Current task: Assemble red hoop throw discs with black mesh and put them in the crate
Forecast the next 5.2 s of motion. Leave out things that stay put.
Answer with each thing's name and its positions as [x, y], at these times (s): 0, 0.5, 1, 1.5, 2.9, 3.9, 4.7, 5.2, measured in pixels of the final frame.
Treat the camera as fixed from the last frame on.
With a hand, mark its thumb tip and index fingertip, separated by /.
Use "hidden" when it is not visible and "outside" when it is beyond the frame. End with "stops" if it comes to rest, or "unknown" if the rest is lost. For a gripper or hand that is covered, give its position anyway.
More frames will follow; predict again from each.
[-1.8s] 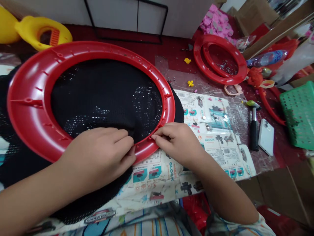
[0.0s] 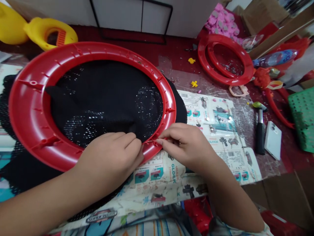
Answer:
left hand: [139, 145]/[130, 159] [140, 144]/[129, 158] [138, 145]/[129, 157] [135, 148]/[125, 155] [135, 148]/[126, 156] [133, 146]/[127, 160] [131, 146]/[119, 156] [136, 145]/[131, 156]
right hand: [159, 138]/[159, 143] [161, 131]/[158, 134] [159, 131]/[159, 136] [155, 134]/[155, 140] [157, 134]/[158, 140] [160, 130]/[161, 136] [156, 133]/[159, 140] [157, 136]/[157, 141]

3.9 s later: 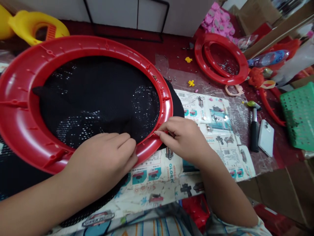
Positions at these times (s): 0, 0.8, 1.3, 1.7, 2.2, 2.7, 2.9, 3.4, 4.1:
left hand: [130, 147]/[124, 161] [128, 146]/[115, 157] [133, 145]/[128, 157] [131, 146]/[124, 159] [133, 147]/[133, 145] [135, 144]/[124, 157] [134, 145]/[123, 158] [135, 145]/[122, 157] [127, 151]/[144, 142]
right hand: [157, 129]/[158, 135] [153, 133]/[156, 140] [154, 136]/[155, 141] [156, 128]/[155, 133] [149, 136]/[151, 143] [159, 131]/[158, 134] [156, 130]/[160, 138] [156, 132]/[161, 140] [157, 131]/[159, 136]

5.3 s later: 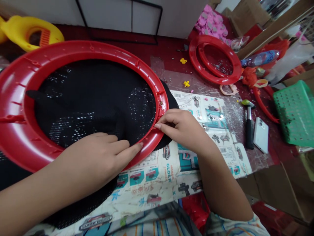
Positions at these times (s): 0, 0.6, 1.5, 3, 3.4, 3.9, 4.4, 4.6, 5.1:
left hand: [121, 153]/[139, 146] [118, 151]/[137, 148] [132, 147]/[132, 146] [132, 142]/[128, 150] [131, 143]/[124, 156] [130, 144]/[124, 156] [129, 142]/[125, 155] stops
right hand: [158, 123]/[155, 128] [154, 125]/[155, 132] [156, 132]/[157, 139] [156, 136]/[155, 142] [155, 127]/[154, 132] [152, 126]/[155, 131] [154, 136]/[154, 146] [149, 134]/[151, 144] [151, 127]/[149, 134]

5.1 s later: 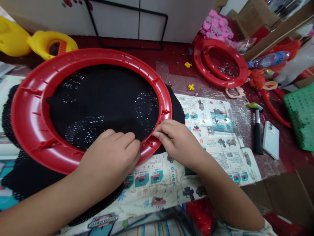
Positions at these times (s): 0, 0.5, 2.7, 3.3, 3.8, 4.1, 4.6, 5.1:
red plastic hoop: [93, 112] [95, 114] [63, 57] [126, 109] [146, 129] [146, 129] [143, 118] [146, 170]
black mesh with Throw Ball logo: [104, 109] [105, 111] [82, 163] hidden hidden hidden hidden hidden
left hand: [133, 146]/[131, 157] [137, 145]/[132, 156] outside [78, 86]/[78, 78] unknown
right hand: [155, 131]/[153, 137] [158, 137]/[158, 142] [138, 135]/[140, 139] unknown

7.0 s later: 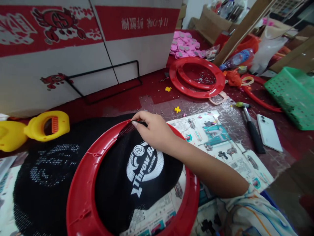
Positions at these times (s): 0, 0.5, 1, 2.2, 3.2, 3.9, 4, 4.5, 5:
red plastic hoop: [133, 190] [136, 189] [135, 187] [135, 183] stops
black mesh with Throw Ball logo: [137, 174] [137, 169] [138, 171] [137, 169] stops
right hand: [134, 121]/[130, 122] [134, 124]/[132, 126] [135, 123]/[132, 125] [134, 129]/[127, 130] [143, 122]/[143, 126] [146, 124]/[147, 126] [149, 123]/[150, 128] [154, 122]/[154, 125] [153, 122]/[154, 125]

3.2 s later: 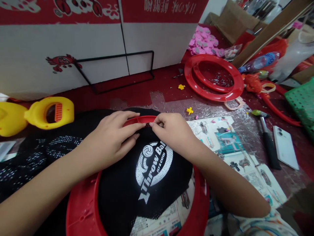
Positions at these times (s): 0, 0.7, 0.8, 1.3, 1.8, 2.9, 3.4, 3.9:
left hand: [136, 133]/[144, 124] [138, 137]/[143, 126] [140, 140]/[143, 124] [149, 139]/[155, 125] [148, 140]/[156, 124] [147, 146]/[155, 128] stops
right hand: [154, 122]/[153, 127] [158, 125]/[158, 127] [161, 125]/[161, 130] [166, 124]/[165, 127] [165, 124]/[164, 127] [176, 131]/[174, 134] [176, 132]/[167, 131] [175, 136]/[168, 134]

